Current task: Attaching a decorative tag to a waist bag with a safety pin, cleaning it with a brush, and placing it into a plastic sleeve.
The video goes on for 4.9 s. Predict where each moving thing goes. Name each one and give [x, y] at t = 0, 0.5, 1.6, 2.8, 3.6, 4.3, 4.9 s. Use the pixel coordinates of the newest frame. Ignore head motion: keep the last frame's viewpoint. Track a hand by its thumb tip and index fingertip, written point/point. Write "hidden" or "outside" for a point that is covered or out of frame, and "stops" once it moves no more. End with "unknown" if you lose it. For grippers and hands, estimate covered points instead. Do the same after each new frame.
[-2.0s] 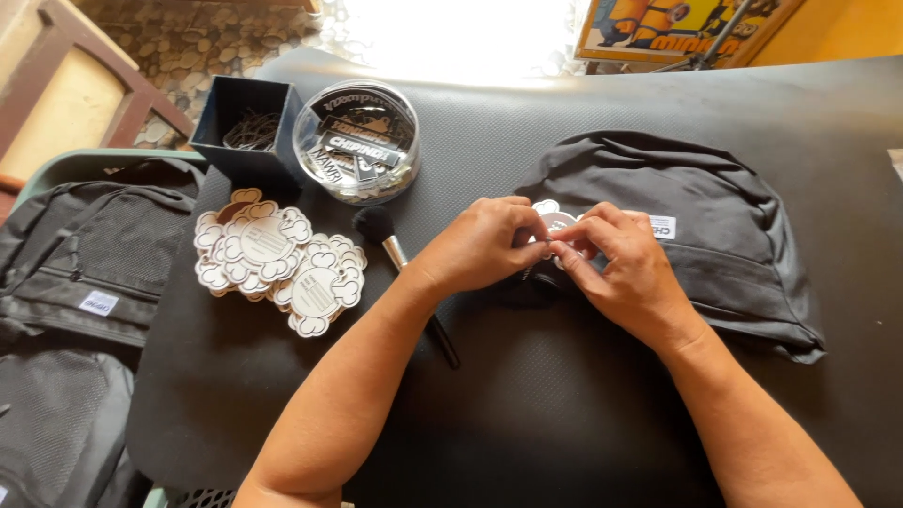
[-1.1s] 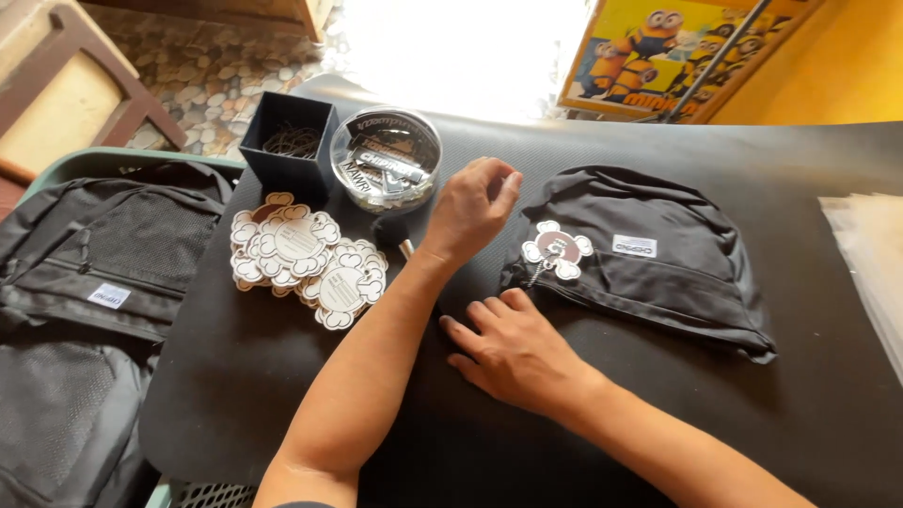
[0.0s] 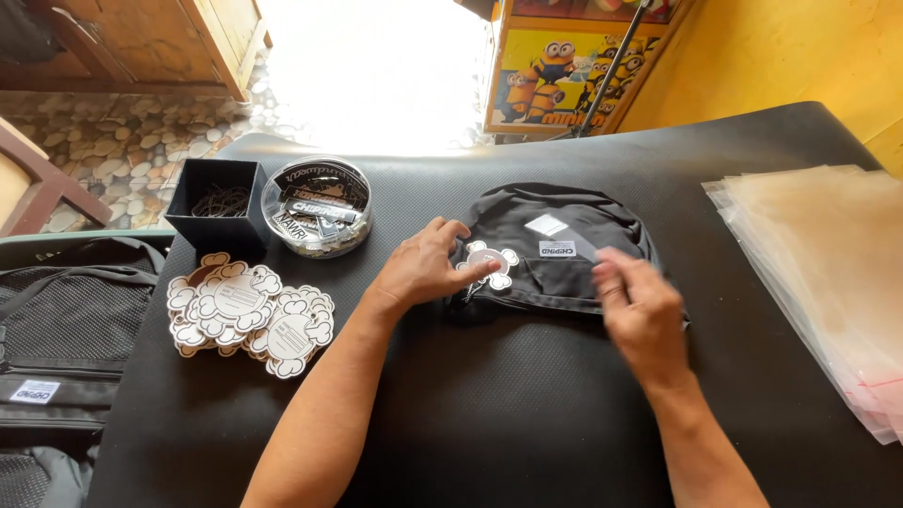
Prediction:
black makeup brush: [581, 246] [587, 267] [547, 267] [612, 220] [589, 215] [584, 237] [600, 274]
left hand: [498, 267]/[467, 238] [505, 290]/[479, 256] [475, 250]/[487, 236] [476, 255]/[488, 245] [492, 250]/[487, 214] [463, 237]/[456, 227] [468, 247]/[455, 230]
right hand: [601, 266]/[598, 252] [622, 297]/[617, 277] [592, 259]/[574, 262] [636, 238]/[628, 230] [626, 228]/[615, 220] [623, 262]/[612, 248] [643, 285]/[635, 277]

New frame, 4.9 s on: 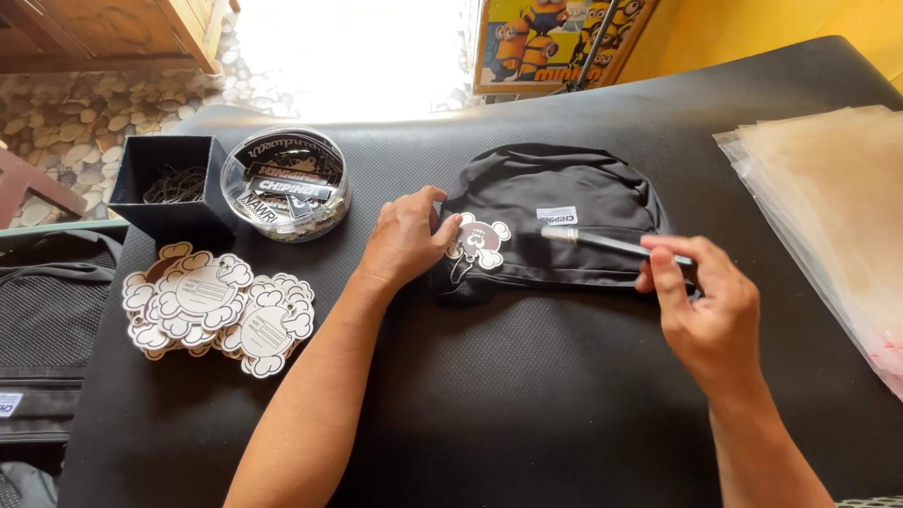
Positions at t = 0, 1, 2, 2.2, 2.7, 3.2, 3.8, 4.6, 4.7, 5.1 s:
black waist bag: [562, 219] [562, 219] [566, 221] [568, 222] [567, 220] [569, 222] [573, 221] [578, 273] [553, 298] [536, 285]
black makeup brush: [607, 243] [594, 222] [732, 260] [696, 310] [598, 279] [781, 295] [594, 318] [594, 318] [594, 318] [647, 244]
left hand: [459, 220]/[443, 201] [453, 220]/[444, 200] [455, 224]/[445, 200] [456, 224]/[446, 201] [455, 222]/[446, 202] [457, 226]/[445, 200] [463, 214]/[459, 185] [412, 162]/[434, 170] [401, 156]/[455, 178] [457, 209]/[449, 190]
right hand: [657, 253]/[647, 243] [633, 246]/[620, 234] [793, 285]/[782, 278] [793, 314]/[772, 314] [653, 319]/[648, 296] [786, 333]/[779, 332] [556, 311]/[581, 262] [677, 163]/[675, 135] [614, 172]/[617, 162] [607, 169]/[604, 175]

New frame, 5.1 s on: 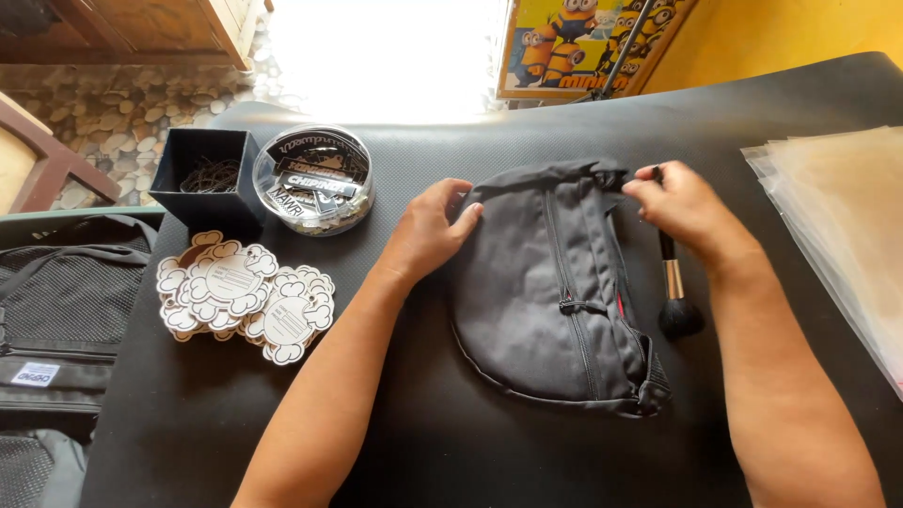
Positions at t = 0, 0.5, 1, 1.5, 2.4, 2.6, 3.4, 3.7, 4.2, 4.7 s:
black makeup brush: [669, 254] [691, 153] [672, 167] [657, 211] [572, 194] [548, 244] [618, 278] [623, 246] [615, 181] [667, 225]
right hand: [632, 177]/[628, 183] [757, 144]/[727, 158] [722, 152]/[701, 167] [708, 157]/[679, 183] [606, 199]/[599, 196] [600, 213]/[583, 220] [632, 200]/[624, 241] [669, 177]/[648, 216] [666, 176]/[650, 182] [735, 158]/[705, 193]

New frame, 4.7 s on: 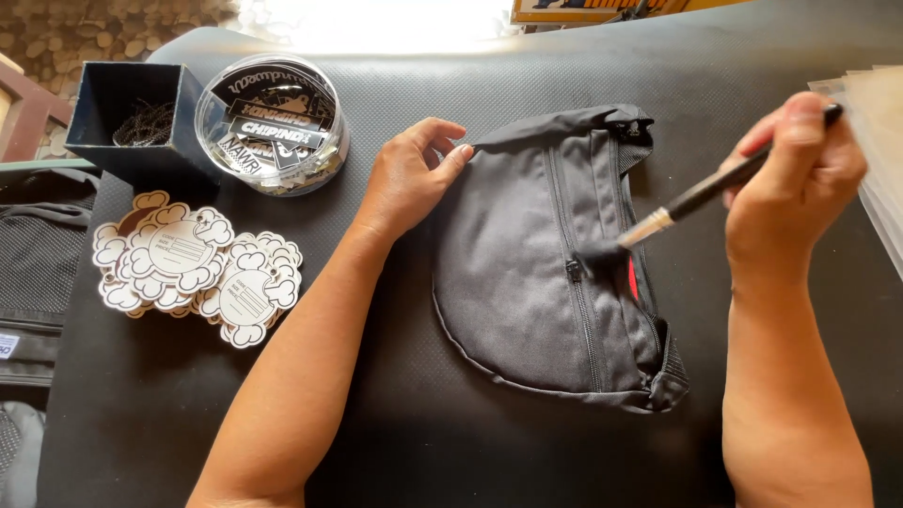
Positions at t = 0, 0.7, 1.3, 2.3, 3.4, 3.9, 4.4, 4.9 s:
black makeup brush: [701, 193] [666, 191] [682, 247] [582, 160] [598, 194] [661, 154] [695, 181] [521, 207]
left hand: [471, 152]/[465, 140] [470, 152]/[466, 141] [469, 152]/[464, 143] [433, 110]/[459, 140] [438, 113]/[459, 139] [445, 115]/[458, 143] [453, 124]/[455, 147] [405, 89]/[433, 103]
right hand: [807, 101]/[755, 148] [749, 121]/[709, 169] [746, 141]/[699, 186] [642, 162]/[619, 164] [679, 149]/[650, 171] [742, 113]/[707, 155] [802, 99]/[738, 144] [590, 220]/[567, 200]

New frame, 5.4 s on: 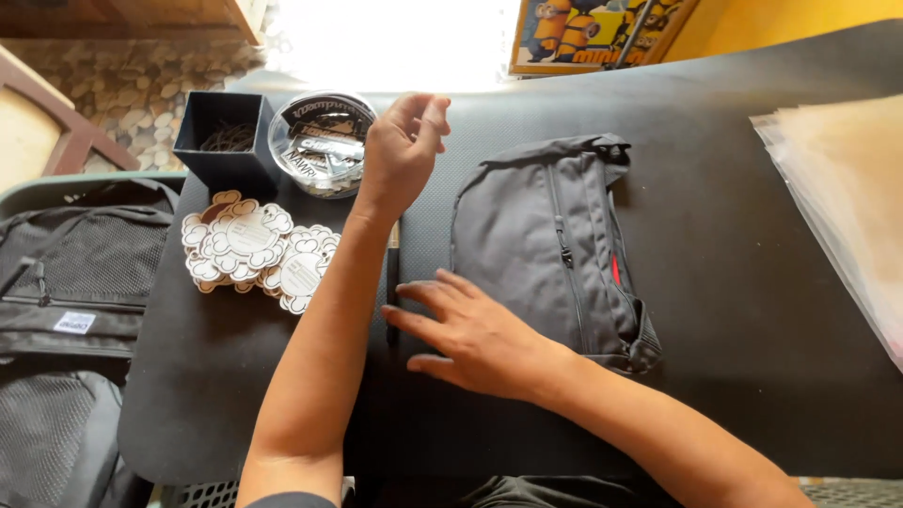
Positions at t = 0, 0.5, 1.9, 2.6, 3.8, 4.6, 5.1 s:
black waist bag: [547, 251] [556, 251] [589, 269] [592, 262] stops
skull and crossbones tag: hidden hidden [512, 189] [532, 188] stops
left hand: [441, 104]/[448, 108] [509, 243]/[485, 223] [477, 220]/[461, 209] [529, 207]/[509, 199] [528, 261]/[514, 219] [554, 372]/[538, 299] [567, 399]/[562, 318]
right hand: [417, 354]/[393, 301] [605, 240]/[627, 223] [513, 235]/[521, 218] [646, 194]/[645, 178] [645, 187]/[641, 180] [896, 291]/outside outside

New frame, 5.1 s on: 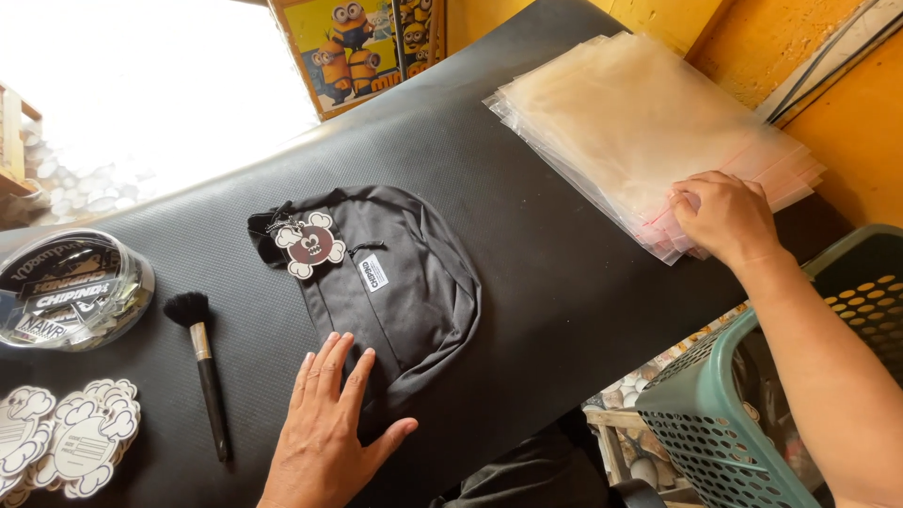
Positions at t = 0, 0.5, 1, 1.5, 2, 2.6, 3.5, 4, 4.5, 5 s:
black waist bag: [384, 289] [384, 289] [384, 289] [384, 289] [384, 289] [384, 289] [384, 289] [415, 302] [521, 280] [521, 280]
skull and crossbones tag: [310, 243] [310, 243] [310, 243] [310, 243] [310, 243] [310, 243] [310, 243] [340, 238] [460, 224] [460, 224]
clear plastic sleeve: [652, 138] [652, 136] [656, 136] [660, 138] [726, 76] [673, 135] [327, 245] [300, 247] [310, 260] [303, 259]
left hand: [412, 421]/[369, 352] [406, 419]/[370, 355] [420, 409]/[394, 345] [396, 417]/[399, 353] [407, 404]/[407, 366] [409, 404]/[414, 377] [264, 282]/[260, 267] [229, 287]/[227, 274] [268, 313]/[214, 290] [356, 349]/[345, 344]
right hand: [678, 197]/[676, 192] [696, 203]/[692, 194] [705, 198]/[703, 177] [687, 166]/[699, 134] [840, 63]/[839, 45] [558, 128]/[531, 115] [460, 233]/[459, 214] [468, 252]/[472, 227] [516, 223]/[538, 180] [454, 219]/[475, 175]

